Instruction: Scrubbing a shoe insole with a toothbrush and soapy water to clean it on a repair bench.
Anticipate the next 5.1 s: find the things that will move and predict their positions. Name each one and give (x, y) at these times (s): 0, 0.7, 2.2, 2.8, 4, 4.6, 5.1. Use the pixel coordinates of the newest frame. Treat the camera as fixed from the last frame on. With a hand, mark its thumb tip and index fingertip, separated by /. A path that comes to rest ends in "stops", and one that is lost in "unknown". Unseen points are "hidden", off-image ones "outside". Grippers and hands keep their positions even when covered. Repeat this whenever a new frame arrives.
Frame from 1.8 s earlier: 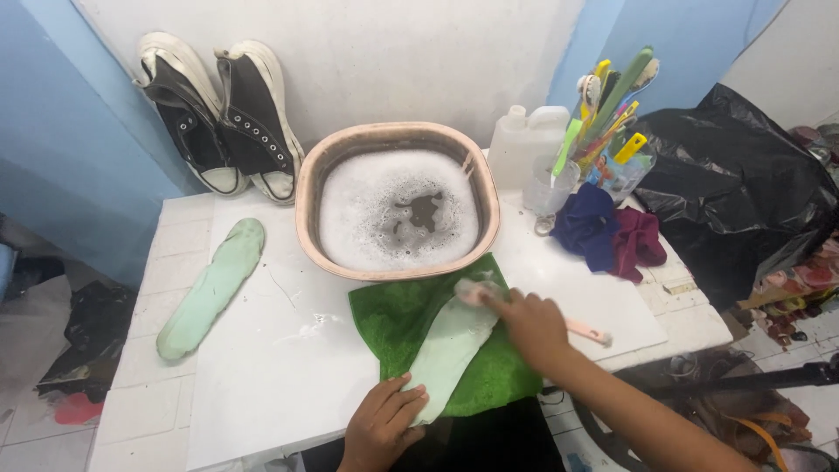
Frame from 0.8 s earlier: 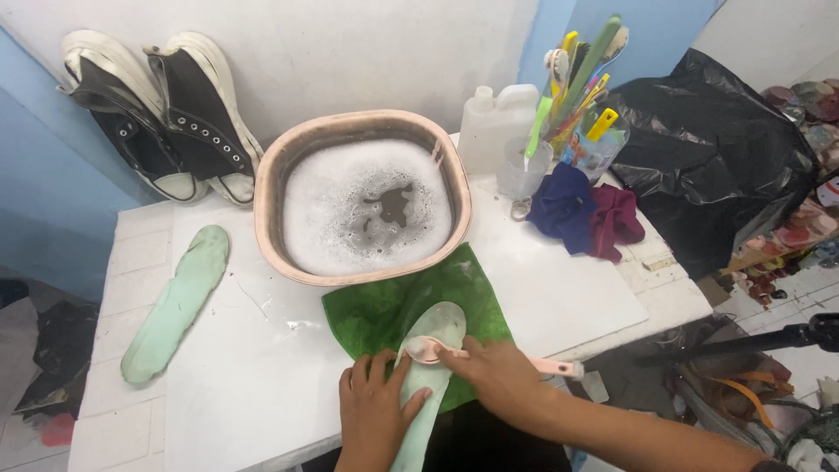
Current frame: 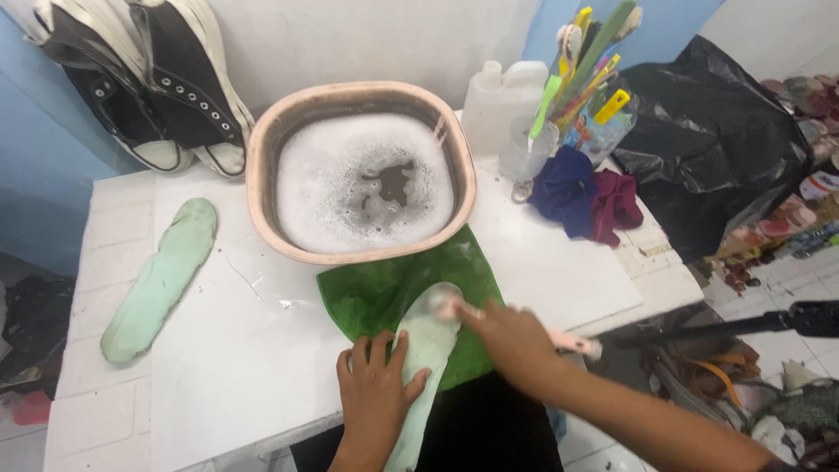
pale green shoe insole: (423, 367) (433, 381) (430, 366) (427, 370) (427, 363) (427, 367) (425, 359)
pink scrubbing brush: (515, 328) (493, 413) (484, 342) (478, 346) (472, 385) (475, 373) (486, 360)
left hand: (424, 369)/(400, 335) (445, 353)/(412, 314) (448, 352)/(407, 306) stops
right hand: (496, 335)/(452, 310) (480, 385)/(447, 343) (481, 340)/(460, 290) (478, 348)/(459, 291) (466, 370)/(444, 316) (474, 361)/(443, 314) (472, 354)/(447, 303)

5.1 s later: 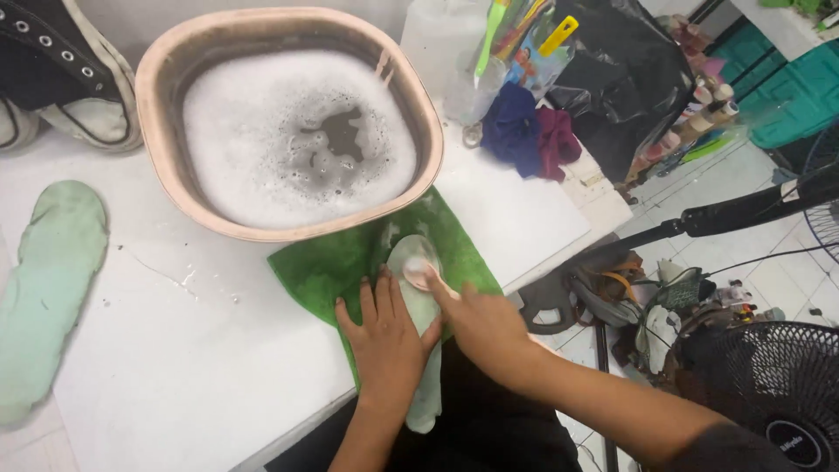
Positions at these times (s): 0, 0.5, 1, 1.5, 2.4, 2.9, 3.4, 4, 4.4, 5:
pale green shoe insole: (422, 328) (424, 329) (426, 330) (425, 325) (423, 324) (424, 326) (430, 310) (428, 286) (420, 291) (421, 292)
pink scrubbing brush: (477, 315) (477, 252) (488, 266) (508, 275) (488, 239) (469, 241) (521, 243) (531, 245) (505, 272) (451, 142)
left hand: (445, 314)/(389, 277) (445, 321)/(387, 277) (453, 327)/(390, 278) (464, 343)/(391, 276) (451, 342)/(397, 314) (440, 340)/(398, 316) (423, 321)/(400, 298) (385, 336)/(365, 322) (400, 357)/(383, 334) (413, 350)/(397, 328)
right hand: (461, 312)/(428, 266) (462, 258)/(426, 226) (474, 270)/(437, 245) (501, 279)/(451, 276) (479, 244)/(435, 234) (455, 253)/(414, 239) (505, 238)/(488, 225) (514, 238)/(499, 233) (488, 269)/(472, 255) (449, 152)/(423, 151)

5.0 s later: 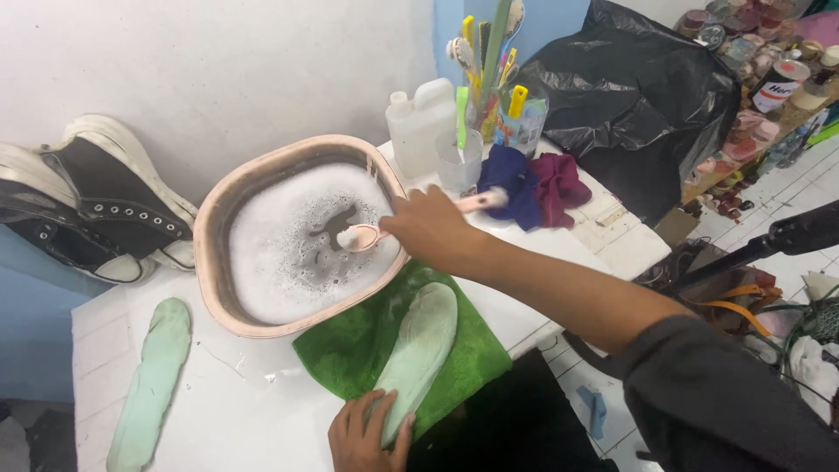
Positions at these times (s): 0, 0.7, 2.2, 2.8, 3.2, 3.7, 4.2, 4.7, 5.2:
pale green shoe insole: (418, 357) (420, 352) (426, 339) (410, 367) (412, 375) (417, 359) (419, 370) (423, 367) (419, 355)
pink scrubbing brush: (422, 219) (409, 221) (558, 59) (549, 59) (560, 58) (600, 47) (501, 258) (461, 295) (453, 278)
left hand: (413, 414)/(395, 393) (406, 397)/(392, 376) (323, 367)/(314, 345) (374, 413)/(360, 398) (406, 431)/(362, 401) (393, 417)/(369, 396) (433, 437)/(385, 407) (433, 423)/(412, 386) (430, 423)/(410, 388)
right hand: (423, 228)/(396, 233) (389, 215)/(381, 223) (537, 100)/(538, 94) (536, 101)/(539, 97) (554, 92)/(544, 96) (585, 62)/(582, 58) (483, 259)/(498, 256) (442, 298)/(445, 298) (448, 302)/(443, 308)

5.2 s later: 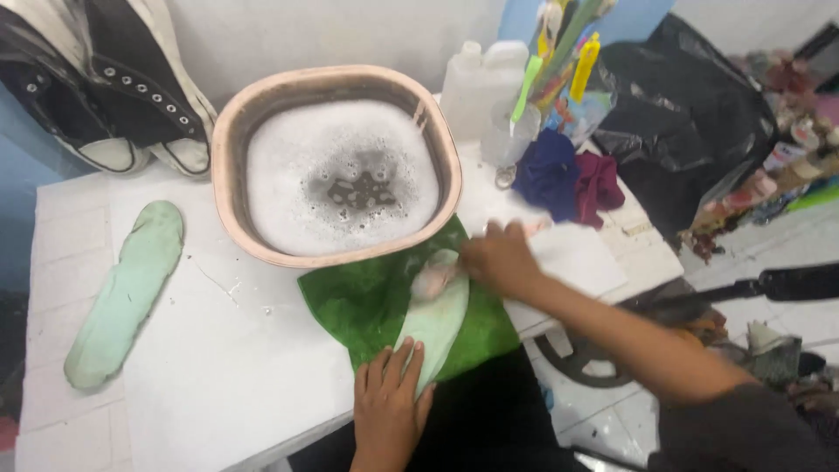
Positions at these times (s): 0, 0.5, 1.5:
pink scrubbing brush: (481, 254) (467, 279) (499, 231)
left hand: (429, 393)/(418, 354) (431, 388)/(420, 349) (447, 380)/(421, 343)
right hand: (470, 277)/(464, 282) (461, 257)/(456, 260) (464, 237)/(480, 243)

